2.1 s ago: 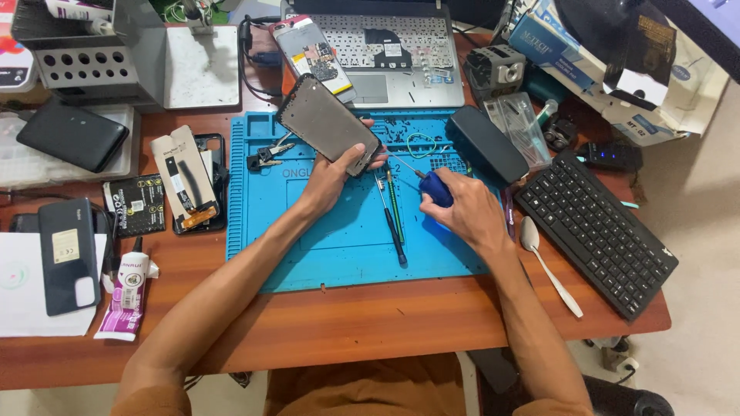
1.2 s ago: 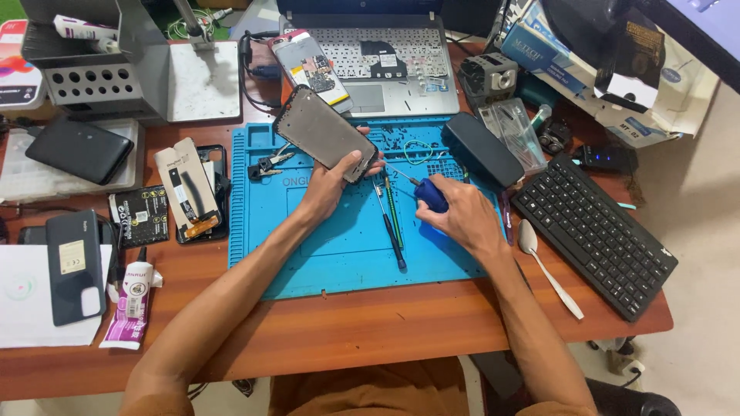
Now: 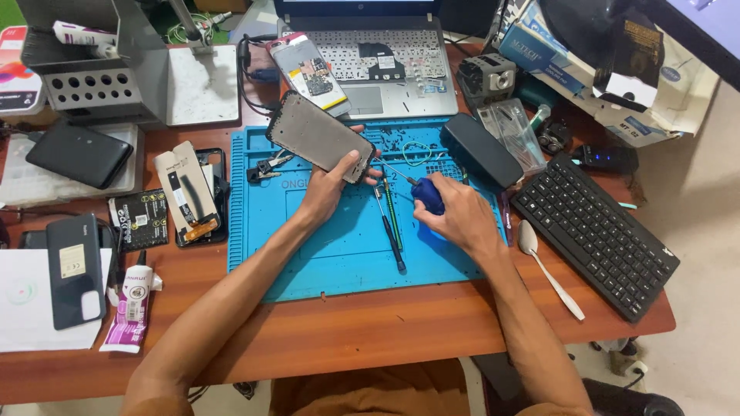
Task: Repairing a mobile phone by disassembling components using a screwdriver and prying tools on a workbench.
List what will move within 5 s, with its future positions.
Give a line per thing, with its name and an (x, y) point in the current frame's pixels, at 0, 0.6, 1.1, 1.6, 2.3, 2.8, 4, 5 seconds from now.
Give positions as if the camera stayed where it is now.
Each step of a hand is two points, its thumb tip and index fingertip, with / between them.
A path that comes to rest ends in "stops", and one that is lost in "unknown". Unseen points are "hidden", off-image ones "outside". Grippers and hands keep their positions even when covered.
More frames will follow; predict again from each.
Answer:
left hand: (356, 154)/(359, 125) (356, 153)/(359, 124) (358, 150)/(360, 126) (355, 152)/(356, 123) (355, 150)/(362, 133) (356, 156)/(363, 139) (356, 145)/(368, 144) (359, 158)/(357, 121)

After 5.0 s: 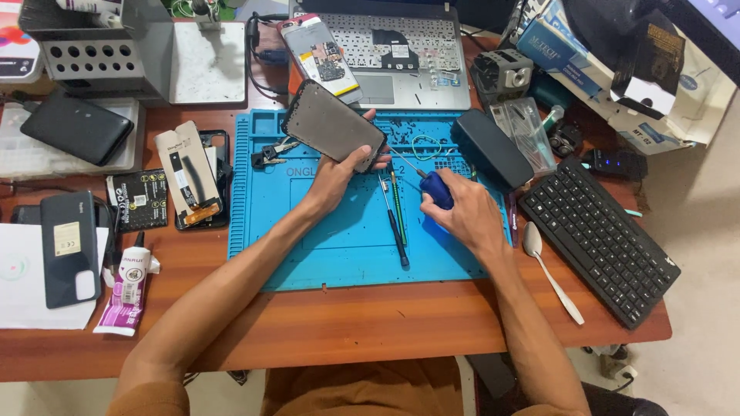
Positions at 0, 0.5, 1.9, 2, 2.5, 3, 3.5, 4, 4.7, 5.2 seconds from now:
gray phone frame with black rim: (333, 125) (333, 123) (331, 123) (331, 123) (331, 123) (332, 123) (336, 124) (421, 179) (412, 208) (415, 209)
blue electric rotary tool: (439, 193) (440, 194) (439, 195) (440, 195) (440, 195) (441, 196) (451, 189) (448, 214) (446, 224) (448, 225)
left hand: (368, 149)/(367, 111) (367, 147)/(366, 109) (368, 148)/(366, 108) (368, 148)/(366, 109) (368, 149)/(366, 109) (367, 148)/(367, 109) (373, 151)/(378, 129) (414, 218)/(410, 216) (387, 185)/(386, 178) (378, 185)/(375, 180)
right hand: (424, 197)/(434, 181) (423, 198)/(433, 182) (424, 202)/(434, 185) (425, 201)/(434, 183) (427, 201)/(436, 184) (426, 203)/(434, 189) (430, 198)/(439, 180) (435, 199)/(423, 198) (426, 219)/(415, 220) (429, 223)/(414, 213)

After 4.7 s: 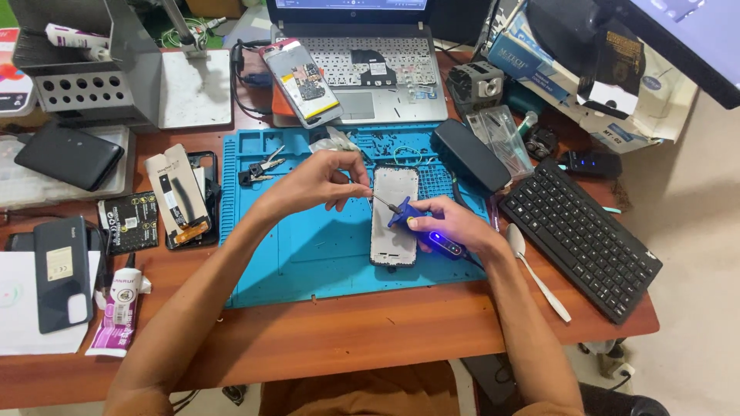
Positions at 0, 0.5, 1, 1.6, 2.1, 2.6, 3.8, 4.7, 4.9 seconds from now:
gray phone frame with black rim: (394, 215) (398, 217) (403, 219) (399, 222) (401, 223) (408, 213) (452, 164) (396, 193) (349, 154)
blue electric rotary tool: (428, 229) (431, 230) (432, 229) (432, 230) (433, 232) (439, 226) (478, 197) (440, 215) (437, 194)
left hand: (367, 194)/(367, 188) (358, 195)/(356, 190) (353, 200)/(348, 202) (345, 203)/(337, 207) (345, 212)/(345, 207) (360, 201)/(359, 198) (372, 135)/(373, 139) (398, 230)/(406, 233) (377, 178)/(384, 173)
right hand: (408, 225)/(398, 227) (412, 229)/(398, 220) (419, 246)/(404, 223) (417, 250)/(397, 222) (419, 250)/(401, 224) (421, 245)/(412, 226) (454, 183)/(452, 175) (416, 218)/(417, 209) (409, 204)/(418, 187)

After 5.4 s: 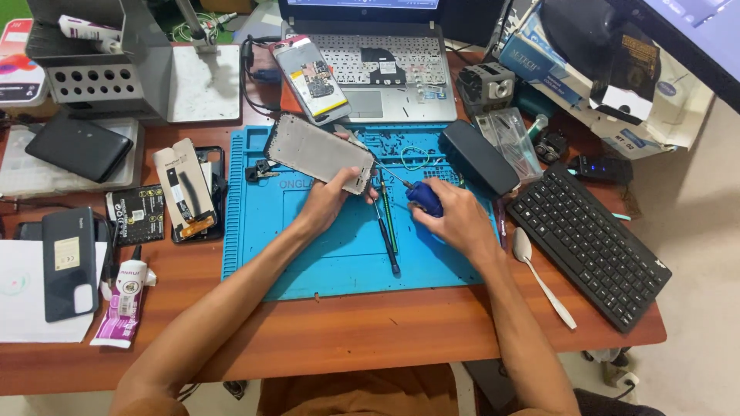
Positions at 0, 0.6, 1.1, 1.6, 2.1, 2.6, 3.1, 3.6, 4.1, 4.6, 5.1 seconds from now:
blue electric rotary tool: (428, 201) (429, 199) (429, 198) (432, 194) (437, 190) (437, 192) (451, 199) stops
black-handled screwdriver: (385, 235) (385, 235) (385, 235) (385, 235) (385, 235) (385, 235) (385, 235) (387, 221) (399, 217) (413, 202) (406, 195)
right hand: (413, 211)/(421, 187) (416, 208)/(425, 185) (415, 206)/(426, 181) (418, 202)/(433, 176) (420, 191)/(437, 166) (412, 185)/(431, 166) (368, 229)/(375, 200) (384, 220)/(384, 202) (392, 211)/(388, 200) (416, 201)/(407, 181) (412, 203)/(406, 197)

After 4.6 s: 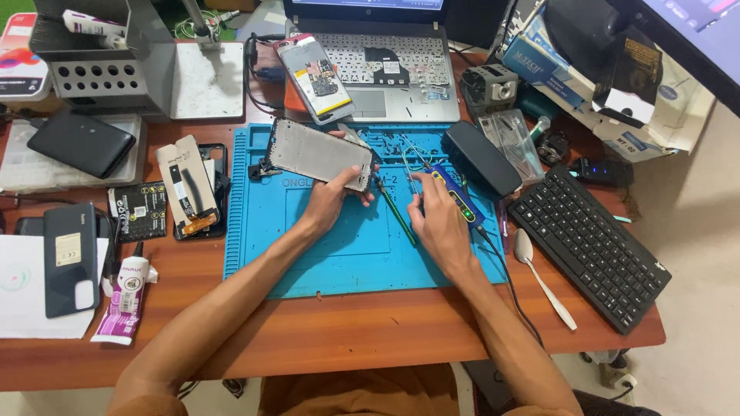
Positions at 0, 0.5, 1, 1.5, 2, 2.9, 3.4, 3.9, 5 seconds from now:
gray phone frame with black rim: (320, 154) (320, 155) (321, 155) (322, 154) (320, 154) (336, 162) (380, 157) (353, 185) (343, 199)
green-handled craft knife: (397, 214) (397, 214) (392, 208) (394, 204) (412, 195) (401, 201) (448, 175) (417, 184) (420, 193)
left hand: (361, 165)/(370, 166) (360, 165)/(369, 166) (361, 166)/(368, 164) (361, 163)/(369, 156) (361, 166)/(367, 164) (348, 150)/(369, 146) (407, 237)/(405, 233) (368, 221)/(396, 159) (358, 220)/(362, 177)
right hand: (419, 199)/(410, 179) (414, 202)/(408, 196) (387, 219)/(385, 203) (400, 217)/(393, 196) (416, 208)/(414, 194) (378, 202)/(380, 207) (424, 174)/(426, 188) (398, 186)/(399, 198) (421, 203)/(425, 197)

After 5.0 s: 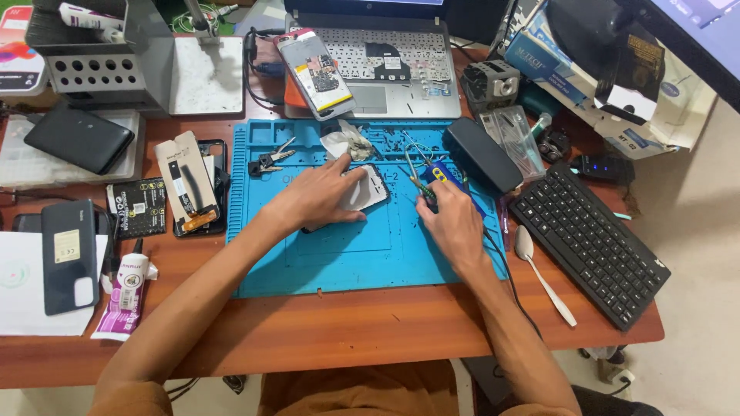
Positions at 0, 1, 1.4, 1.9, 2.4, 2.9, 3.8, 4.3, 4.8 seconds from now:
gray phone frame with black rim: (345, 195) (296, 165) (279, 167) (282, 171) (285, 173) (286, 174) stops
green-handled craft knife: (422, 190) (401, 207) (358, 233) (358, 233) (358, 233) (384, 210) (385, 216) (368, 224) (384, 217)
left hand: (360, 217)/(363, 173) (320, 184)/(318, 148) (301, 188)/(297, 149) (300, 190)/(299, 155) (302, 191)/(303, 155) (305, 193)/(305, 161) (306, 192)/(310, 154) stops
right hand: (422, 200)/(426, 193) (395, 200)/(398, 200) (371, 224)/(342, 205) (395, 231)/(350, 193) (375, 230)/(337, 197) (406, 218)/(385, 180) (404, 225)/(379, 187) (392, 229)/(364, 184) (401, 221)/(385, 173)

